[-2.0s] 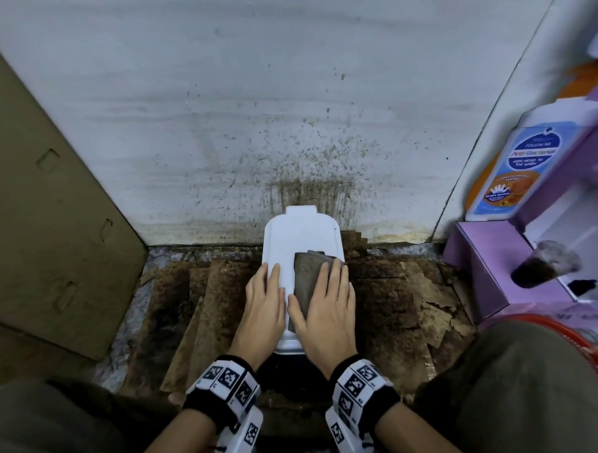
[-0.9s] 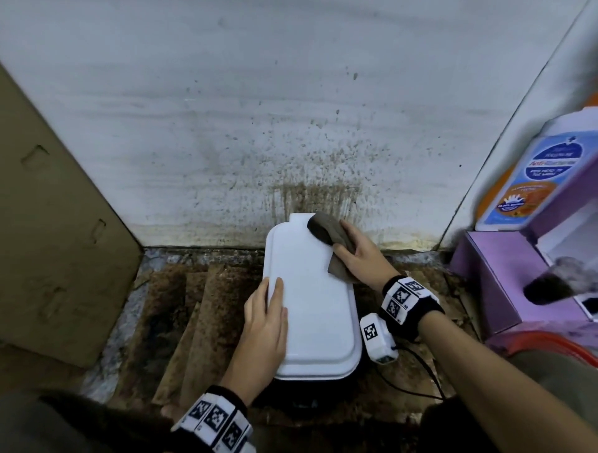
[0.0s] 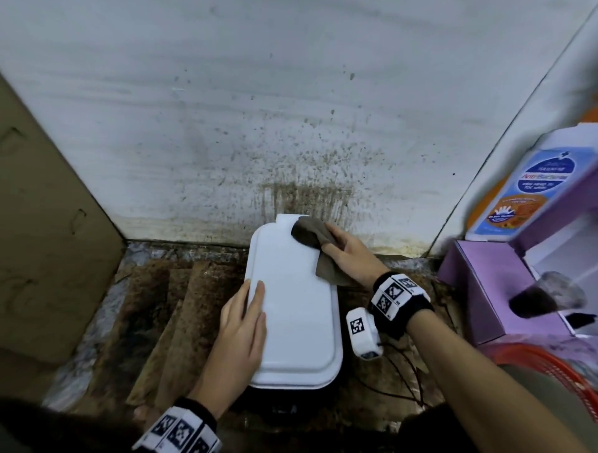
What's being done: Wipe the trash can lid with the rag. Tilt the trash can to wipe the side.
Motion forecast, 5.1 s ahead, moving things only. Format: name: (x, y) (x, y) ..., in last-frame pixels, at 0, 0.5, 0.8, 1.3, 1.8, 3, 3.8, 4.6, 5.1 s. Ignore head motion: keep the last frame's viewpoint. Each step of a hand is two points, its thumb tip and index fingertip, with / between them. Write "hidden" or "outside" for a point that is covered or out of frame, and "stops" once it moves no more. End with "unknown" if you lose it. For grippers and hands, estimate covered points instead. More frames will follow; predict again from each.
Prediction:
gray trash can with white lid: (293, 301) (293, 301) (293, 301) (293, 301) (255, 299) (228, 301) stops
dark gray rag: (319, 243) (319, 250) (312, 291) (313, 321) (276, 313) (230, 318) (264, 326) (285, 338) (284, 330)
left hand: (264, 319)/(264, 283) (266, 320)/(266, 284) (264, 320)/(264, 286) (258, 321)/(259, 283) (250, 321)/(258, 293) (205, 299)/(192, 269) (204, 302)/(190, 270) (198, 303)/(187, 270) (204, 304)/(191, 270)
right hand: (319, 241)/(320, 221) (319, 251)/(326, 228) (309, 301)/(330, 267) (317, 341)/(335, 307) (288, 333)/(287, 301) (231, 337)/(241, 307) (263, 341)/(273, 319) (287, 355)/(292, 336) (282, 346)/(291, 334)

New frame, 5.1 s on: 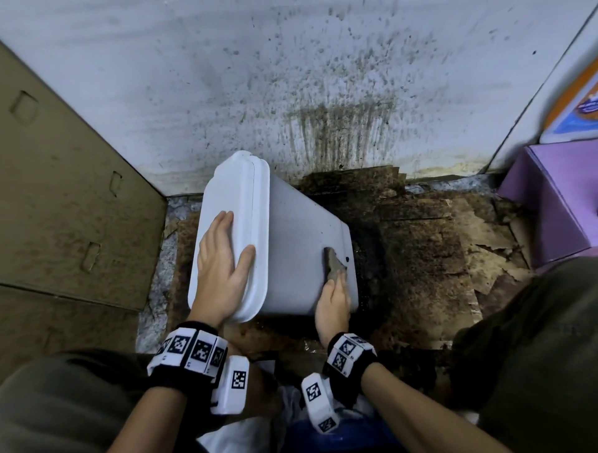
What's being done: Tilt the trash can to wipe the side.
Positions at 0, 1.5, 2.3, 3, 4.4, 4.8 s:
dark gray rag: (333, 264) (323, 263) (269, 221) (332, 235) (333, 225) (299, 211)
left hand: (249, 245)/(230, 214) (246, 246)/(229, 215) (238, 246)/(222, 216) (229, 249)/(217, 218) (230, 249)/(218, 218) (234, 248)/(222, 216)
right hand: (333, 280)/(340, 268) (321, 279)/(331, 264) (272, 235)/(277, 209) (334, 245)/(339, 230) (335, 232)/(341, 221) (301, 219)/(307, 204)

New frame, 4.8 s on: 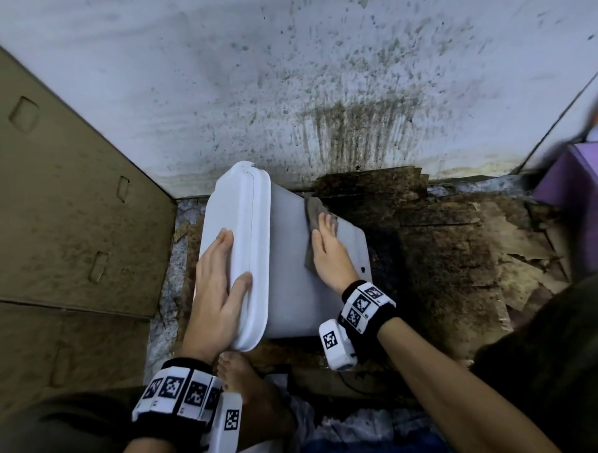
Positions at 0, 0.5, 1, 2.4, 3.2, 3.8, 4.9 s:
gray trash can with white lid: (278, 260) (276, 260) (279, 261) (280, 261) (278, 265) (284, 264) (293, 263)
dark gray rag: (314, 222) (311, 225) (354, 242) (363, 283) (316, 279) (341, 272) (362, 280)
left hand: (243, 272)/(230, 234) (246, 271)/(232, 233) (251, 272)/(236, 234) (252, 272)/(238, 233) (249, 273)/(234, 235) (262, 272)/(245, 230) (274, 272)/(254, 228)
right hand: (316, 231)/(323, 214) (320, 244)/(322, 218) (356, 256)/(360, 245) (364, 293)/(369, 276) (325, 297)/(325, 268) (342, 287)/(350, 268) (363, 291)/(368, 273)

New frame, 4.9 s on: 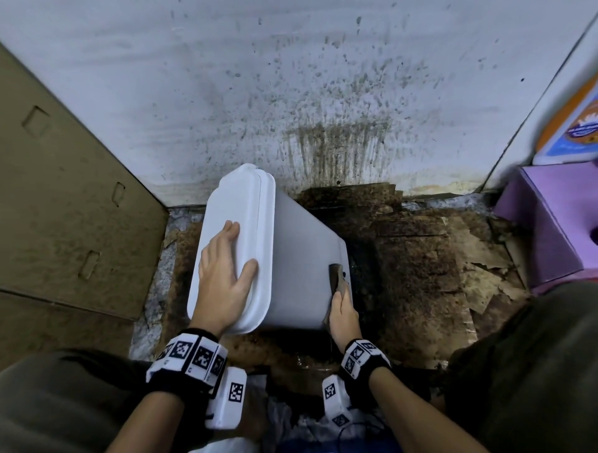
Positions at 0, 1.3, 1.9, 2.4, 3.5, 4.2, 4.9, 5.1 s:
gray trash can with white lid: (269, 254) (266, 255) (266, 258) (272, 257) (324, 256) (327, 255) (314, 250) (314, 251)
dark gray rag: (336, 280) (339, 286) (293, 260) (309, 228) (375, 230) (379, 249) (380, 177) (379, 179)
left hand: (252, 260)/(237, 224) (238, 254)/(234, 224) (240, 252)/(239, 223) (270, 251)/(265, 219) (292, 243)/(282, 270) (295, 235)/(287, 243) (283, 270)/(263, 285) (284, 271)/(267, 281)
right hand: (336, 290)/(343, 275) (338, 297)/(343, 286) (290, 275)/(295, 257) (314, 236)/(300, 224) (344, 244)/(368, 217) (348, 262)/(391, 239) (363, 177)/(378, 163) (360, 180)/(375, 166)

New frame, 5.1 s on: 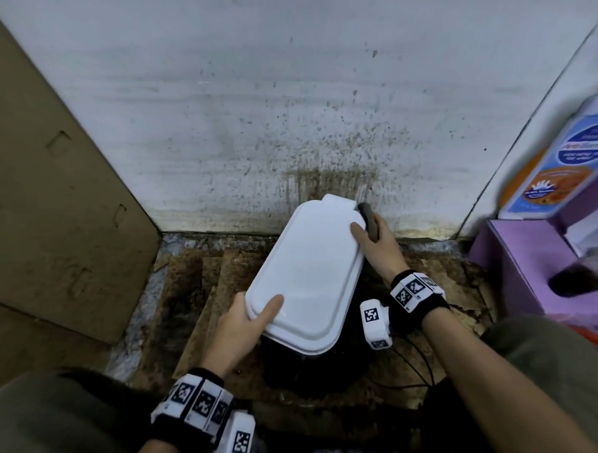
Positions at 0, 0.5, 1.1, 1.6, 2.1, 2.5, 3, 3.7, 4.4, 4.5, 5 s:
gray trash can with white lid: (308, 280) (318, 290) (318, 293) (321, 294) (330, 296) (303, 292) (273, 296) (264, 290) (260, 285) stops
dark gray rag: (368, 220) (401, 257) (414, 231) (408, 238) (434, 274) (399, 286) (346, 278) (299, 258) (302, 265) (318, 269) (304, 260)
left hand: (281, 297)/(263, 307) (270, 282)/(260, 264) (271, 290)/(242, 279) (269, 280)/(251, 264) (268, 257)/(253, 242) (317, 253)/(313, 234) (314, 248)/(312, 219) (274, 244)/(278, 220) (259, 241)/(264, 219) (258, 241)/(263, 219) (252, 241)/(257, 218)
right hand: (352, 220)/(364, 210) (382, 252)/(407, 247) (411, 235)/(410, 230) (409, 243)/(404, 233) (437, 281)/(425, 271) (413, 263)/(399, 256) (359, 254)/(334, 247) (296, 264)/(299, 243) (306, 278)/(310, 254) (321, 279)/(326, 262) (309, 269)/(314, 254)

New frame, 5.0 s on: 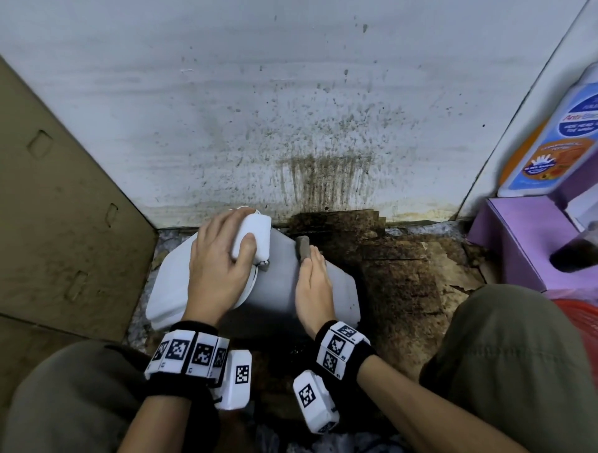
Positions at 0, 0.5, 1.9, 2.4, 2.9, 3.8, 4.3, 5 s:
dark gray rag: (303, 250) (285, 261) (299, 267) (347, 279) (307, 262) (339, 268) (254, 241) (333, 268)
left hand: (246, 234)/(251, 210) (248, 238)/(251, 213) (236, 236)/(240, 213) (228, 236)/(233, 213) stops
right hand: (308, 259)/(313, 244) (291, 270)/(292, 241) (307, 277)/(309, 252) (351, 288)/(357, 276) (312, 274)/(316, 253) (342, 277)/(342, 263) (258, 250)/(261, 225) (336, 269)/(334, 259)

